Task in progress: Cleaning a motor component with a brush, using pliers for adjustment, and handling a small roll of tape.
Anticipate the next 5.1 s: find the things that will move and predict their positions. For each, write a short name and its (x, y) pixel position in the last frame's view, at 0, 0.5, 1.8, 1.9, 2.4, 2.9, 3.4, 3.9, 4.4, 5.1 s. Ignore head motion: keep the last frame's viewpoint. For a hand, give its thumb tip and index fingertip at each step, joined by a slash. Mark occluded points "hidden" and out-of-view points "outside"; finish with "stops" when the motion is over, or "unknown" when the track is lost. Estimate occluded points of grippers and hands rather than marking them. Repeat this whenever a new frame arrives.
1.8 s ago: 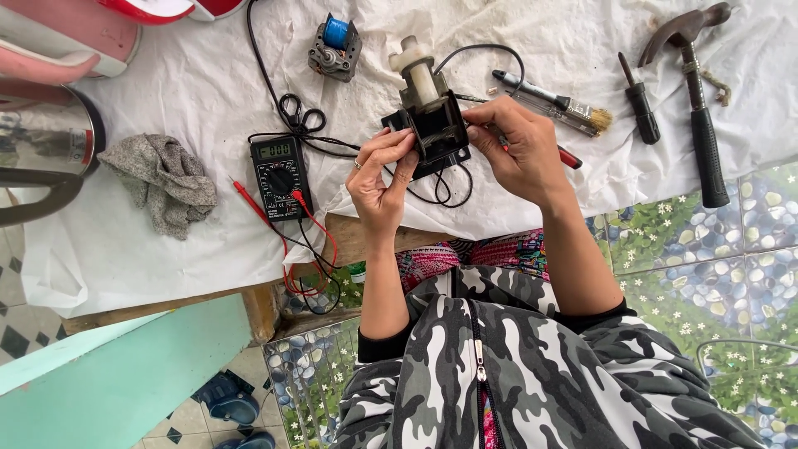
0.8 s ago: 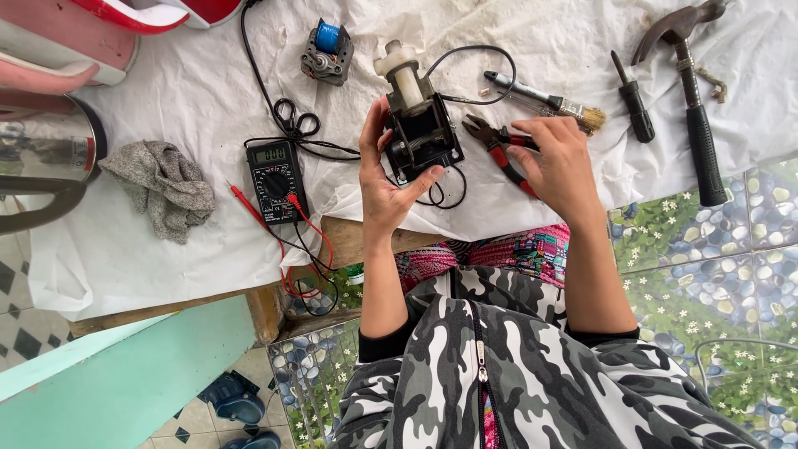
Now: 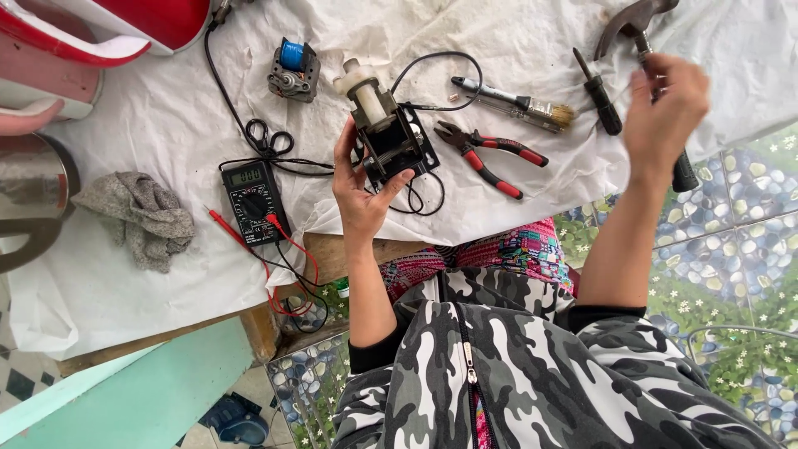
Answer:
black motor assembly with white plastic shaft: (388, 132) (380, 123) (382, 127) (381, 128) (383, 135) (380, 140) (378, 137) (374, 138) (371, 144) (366, 151)
red and black pliers: (476, 148) (476, 148) (456, 170) (455, 175) (475, 153) (473, 162) (467, 139) (435, 183) stops
left hand: (413, 174)/(355, 123) (414, 153)/(345, 112) (417, 157)/(351, 111) (416, 157)/(351, 111) (414, 170)/(352, 121) (412, 177)/(349, 124) (408, 171)/(347, 120) (420, 166)/(350, 121) (404, 141)/(356, 113) (401, 138)/(360, 109)
right hand: (653, 75)/(660, 56) (483, 147)/(496, 115) (466, 186)/(462, 164) (471, 189)/(459, 165) (468, 179)/(491, 147) (464, 185)/(465, 180) (456, 162)/(479, 152) (289, 72)/(308, 50) (289, 81)/(317, 85) (309, 74)/(339, 95)

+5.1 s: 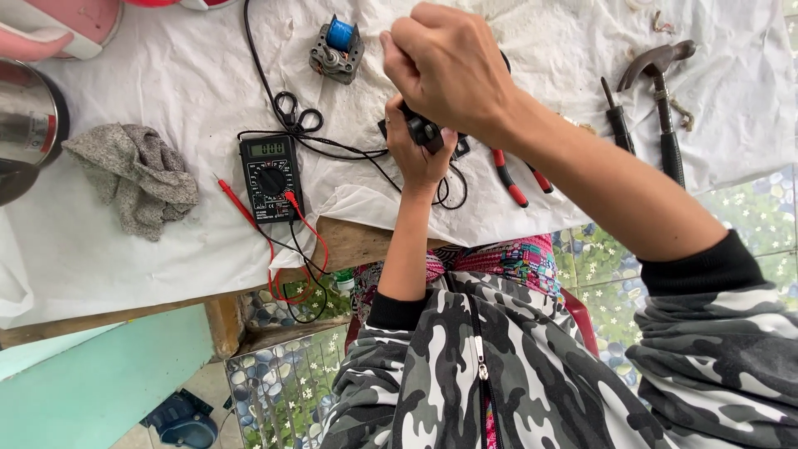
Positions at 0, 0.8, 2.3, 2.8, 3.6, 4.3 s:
black motor assembly with white plastic shaft: (424, 131) (425, 137) (420, 141) (423, 145) (420, 147) (424, 137)
left hand: (457, 126)/(419, 91) (432, 153)/(407, 118) (408, 156)/(378, 118) (414, 154)/(404, 135) (458, 156)/(398, 111) (469, 142)/(403, 103)
right hand: (395, 41)/(419, 67) (391, 42)/(418, 68) (377, 52)/(398, 67) (377, 51)/(398, 70) (368, 67)/(391, 80) (381, 44)/(393, 30)

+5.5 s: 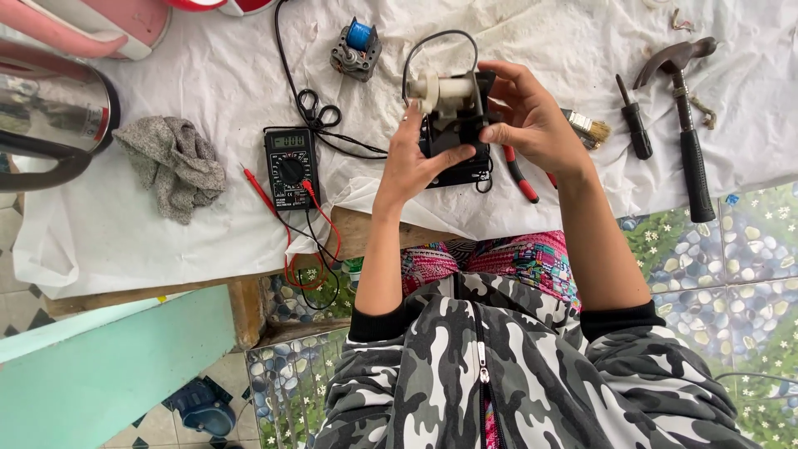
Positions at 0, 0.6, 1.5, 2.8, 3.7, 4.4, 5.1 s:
black motor assembly with white plastic shaft: (458, 125) (455, 85) (453, 100) (458, 102) (464, 132) stops
paintbrush with dark handle: (576, 123) (572, 92) (677, 61) (580, 69) (612, 79) (618, 51) (606, 140)
left hand: (471, 147)/(446, 95) (445, 87)/(424, 54) (445, 97)/(419, 66) (462, 108)/(430, 79) (464, 156)/(424, 110) (470, 159)/(443, 115) (460, 171)/(428, 111)
right hand: (483, 139)/(488, 61) (566, 124)/(576, 97) (555, 86)/(591, 62) (493, 83)/(513, 62) (520, 111)/(536, 90) (535, 110)/(544, 85) (525, 161)/(526, 154)

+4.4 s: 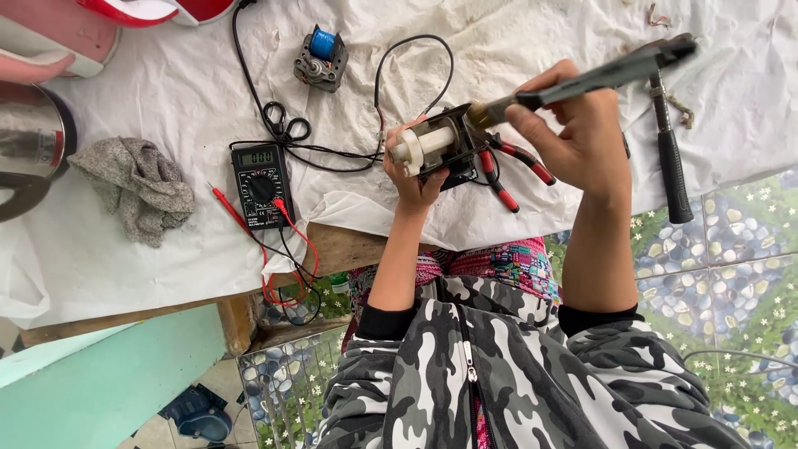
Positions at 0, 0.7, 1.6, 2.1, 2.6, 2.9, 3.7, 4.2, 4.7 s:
black motor assembly with white plastic shaft: (444, 145) (442, 145) (442, 140) (443, 138) (424, 99) (425, 104) (426, 157) (420, 159) (404, 135)
paintbrush with dark handle: (580, 82) (578, 170) (485, 215) (522, 206) (516, 167) (515, 143) (545, 147) (505, 180) (565, 168)
left hand: (451, 169)/(421, 124) (441, 181)/(405, 121) (426, 182)/(416, 119) (456, 164)/(414, 124) (439, 123)/(406, 99) (442, 126)/(407, 100) (435, 188)/(421, 138) (449, 191)/(401, 153) (433, 177)/(394, 121)
right hand: (513, 119)/(520, 95) (505, 171)/(505, 165) (470, 191)/(465, 191) (491, 181)/(496, 176) (480, 166)/(481, 156) (482, 152)/(487, 142) (506, 148)/(506, 141) (473, 167)/(476, 161) (527, 154)/(530, 147)

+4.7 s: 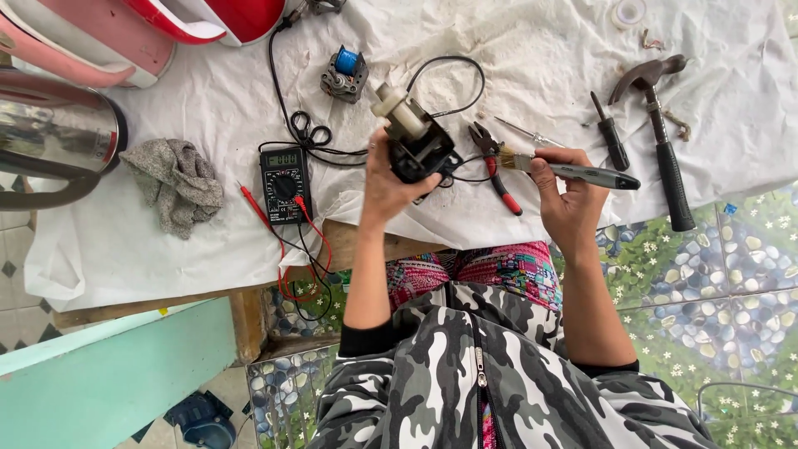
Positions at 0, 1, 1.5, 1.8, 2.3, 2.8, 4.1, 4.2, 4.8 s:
black motor assembly with white plastic shaft: (418, 140) (397, 163) (401, 165) (405, 168) (386, 174) (361, 172) (344, 168) stops
paintbrush with dark handle: (567, 171) (472, 154) (480, 142) (468, 147) (447, 210) (438, 213) (428, 185) (440, 195) (437, 183)
left hand: (444, 180)/(410, 127) (391, 199)/(372, 141) (392, 203)/(378, 143) (392, 205)/(381, 144) (354, 197)/(358, 162) (313, 191)/(341, 135) (311, 187)/(321, 139) (309, 186)/(318, 137) (305, 190)/(316, 139)
right hand: (532, 157)/(535, 152) (443, 158)/(447, 158) (454, 146)/(455, 145) (445, 150)/(448, 149) (428, 206)/(425, 203) (423, 211)/(415, 205) (407, 179)/(406, 176) (400, 192)/(398, 185) (408, 182)/(405, 177)

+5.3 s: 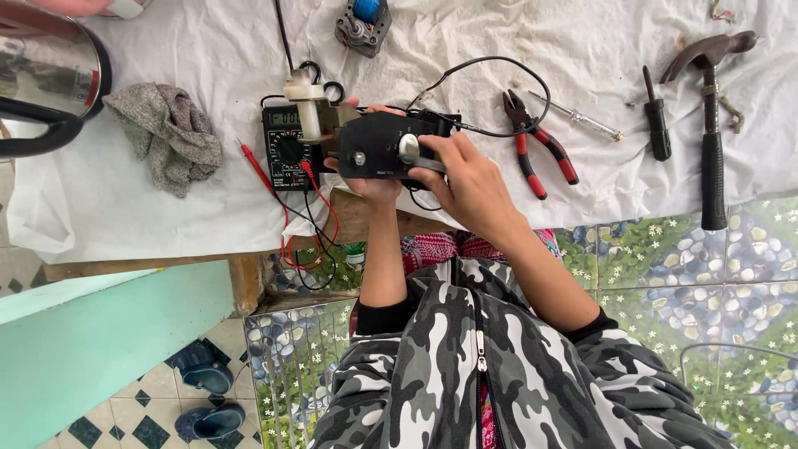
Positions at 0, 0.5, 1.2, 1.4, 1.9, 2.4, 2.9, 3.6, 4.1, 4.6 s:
black motor assembly with white plastic shaft: (377, 143) (378, 144) (407, 148) (406, 146) (418, 149) (398, 145) (393, 143) (387, 145) (358, 149) (365, 161)
paintbrush with dark handle: (428, 163) (428, 159) (458, 143) (457, 140) (517, 142) (500, 158) (500, 150) (479, 199) (501, 206) (514, 167)
left hand: (325, 164)/(356, 99) (325, 164)/(366, 105) (377, 169)/(408, 141) (368, 163)/(402, 128) (380, 174)/(386, 116) (354, 166)/(377, 104) (342, 160)/(371, 103) (328, 155)/(350, 103) (300, 150)/(316, 115) (299, 166)/(315, 128)
right hand: (421, 164)/(423, 140) (430, 154)/(418, 150) (443, 142)/(451, 161) (443, 138)/(450, 165) (508, 126)/(484, 145) (454, 160)/(461, 148) (470, 158)/(473, 157) (466, 195)/(474, 195) (479, 207)/(473, 200) (488, 178)/(484, 175)

